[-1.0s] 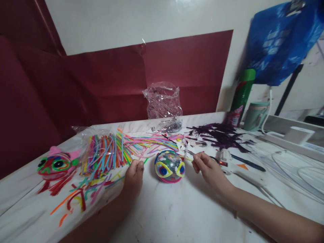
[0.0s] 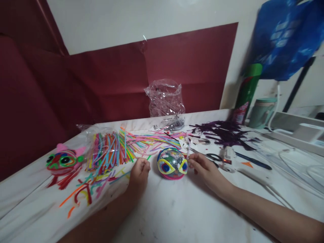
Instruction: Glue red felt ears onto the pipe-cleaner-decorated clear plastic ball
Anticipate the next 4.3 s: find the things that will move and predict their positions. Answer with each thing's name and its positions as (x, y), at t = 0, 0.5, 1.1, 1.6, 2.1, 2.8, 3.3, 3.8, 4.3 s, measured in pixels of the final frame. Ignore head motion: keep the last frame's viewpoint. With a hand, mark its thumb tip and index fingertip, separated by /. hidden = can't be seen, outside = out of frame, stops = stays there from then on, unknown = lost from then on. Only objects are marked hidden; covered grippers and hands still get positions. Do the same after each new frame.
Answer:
clear plastic ball decorated with pipe cleaners: (172, 164) (171, 168) (169, 177) (175, 185) (169, 175) (168, 170) (166, 173) stops
red triangular felt ear: hidden hidden (161, 153) (161, 153) (166, 150) (172, 145) (169, 170) (151, 151) (154, 153)
left hand: (149, 163)/(148, 168) (168, 187)/(157, 157) (167, 196)/(160, 160) (170, 214)/(164, 166) (164, 185)/(159, 161) (157, 168)/(151, 155) (161, 170)/(168, 166) (155, 154)/(153, 155) (156, 155)/(154, 156)
right hand: (189, 160)/(188, 161) (185, 169)/(180, 161) (198, 143)/(196, 146) (182, 153)/(180, 157) (162, 157)/(160, 155) (165, 142)/(165, 141) (159, 154)/(162, 156) (174, 152)/(175, 151) (179, 151)/(176, 152)

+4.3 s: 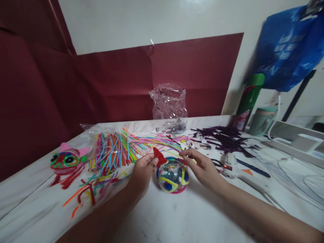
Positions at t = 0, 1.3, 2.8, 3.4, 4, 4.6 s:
red triangular felt ear: (159, 157) (158, 161) (159, 165) (160, 164) (158, 163) (162, 166)
left hand: (161, 160)/(159, 160) (160, 161)/(158, 166) (161, 168)/(161, 171) (161, 166)/(163, 167) (160, 164)/(161, 164) (161, 168)/(163, 169)
right hand: (184, 156)/(180, 157) (173, 169)/(173, 161) (177, 190)/(172, 161) (183, 153)/(183, 162) (188, 194)/(175, 163) (186, 194)/(174, 163)

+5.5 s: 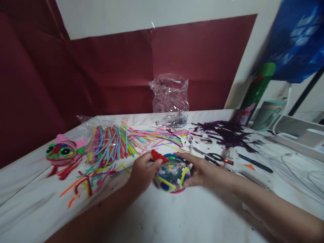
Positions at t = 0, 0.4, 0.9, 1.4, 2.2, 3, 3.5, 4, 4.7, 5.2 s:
white hot glue gun: (234, 160) (234, 160) (234, 160) (234, 160) (234, 160) (234, 160) (233, 162) (236, 178) (219, 200) (219, 200)
left hand: (161, 160)/(161, 162) (162, 161)/(162, 162) (162, 160)/(163, 160) (162, 160)/(162, 161) (159, 156)/(161, 155) (165, 159)/(166, 154) (162, 161)/(165, 158) (164, 161)/(170, 160) (167, 166)/(171, 159) (167, 166)/(172, 159)
right hand: (182, 186)/(173, 155) (182, 186)/(173, 156) (181, 184)/(174, 156) (181, 185)/(174, 156) (182, 185)/(173, 157) (232, 141)/(231, 144) (249, 173)/(245, 170) (229, 195)/(223, 191) (222, 220)/(221, 222) (222, 219)/(217, 219)

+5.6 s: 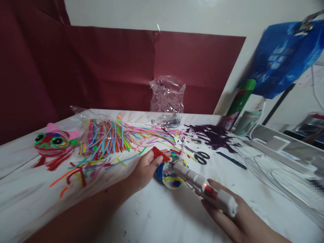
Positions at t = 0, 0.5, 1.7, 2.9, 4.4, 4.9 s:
right hand: (208, 202)/(209, 207) (207, 198)/(205, 201) (210, 199)/(206, 201) unknown

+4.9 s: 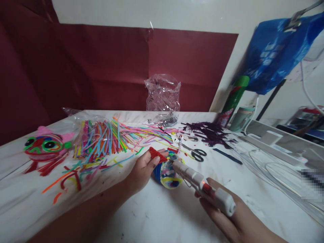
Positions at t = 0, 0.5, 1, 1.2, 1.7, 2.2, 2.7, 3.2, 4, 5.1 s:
clear plastic ball decorated with pipe cleaners: (169, 170) (169, 170) (169, 170) (169, 170) (169, 170) (169, 170) (169, 170) (169, 170) (186, 164) hidden
red triangular felt ear: (157, 155) (157, 155) (158, 155) (157, 155) (158, 156) (159, 156) (159, 156) (148, 149) hidden hidden
white hot glue gun: (202, 185) (197, 191) (199, 191) (198, 191) (202, 191) (205, 193) (203, 190) (215, 187) (207, 153) (202, 157)
left hand: (161, 156)/(166, 151) (161, 157)/(167, 153) (162, 157)/(166, 151) (162, 157)/(166, 152) (162, 158)/(166, 151) (162, 158)/(167, 152) (163, 158)/(167, 152) (152, 150)/(152, 151) (170, 159)/(161, 150) unknown
right hand: (204, 199)/(200, 203) (200, 208)/(197, 211) (203, 208)/(197, 208) (202, 208)/(200, 211) (204, 207)/(201, 212) (206, 211)/(204, 216) (204, 206)/(202, 212) (211, 202)/(204, 197) (205, 158)/(193, 158) (199, 160)/(187, 161)

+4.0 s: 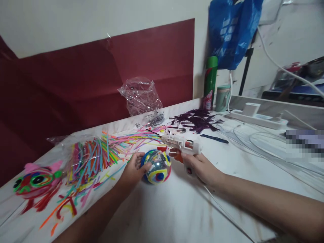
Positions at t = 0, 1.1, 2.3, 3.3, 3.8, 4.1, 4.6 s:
clear plastic ball decorated with pipe cleaners: (156, 167) hidden (140, 168) (144, 165) stops
white hot glue gun: (182, 147) (181, 152) (184, 152) (183, 163) stops
right hand: (179, 154)/(172, 156) (178, 156)/(170, 159) (181, 158)/(174, 162) (183, 170)/(182, 182) (181, 169)/(182, 183) (182, 168)/(183, 182) (182, 169)/(185, 184)

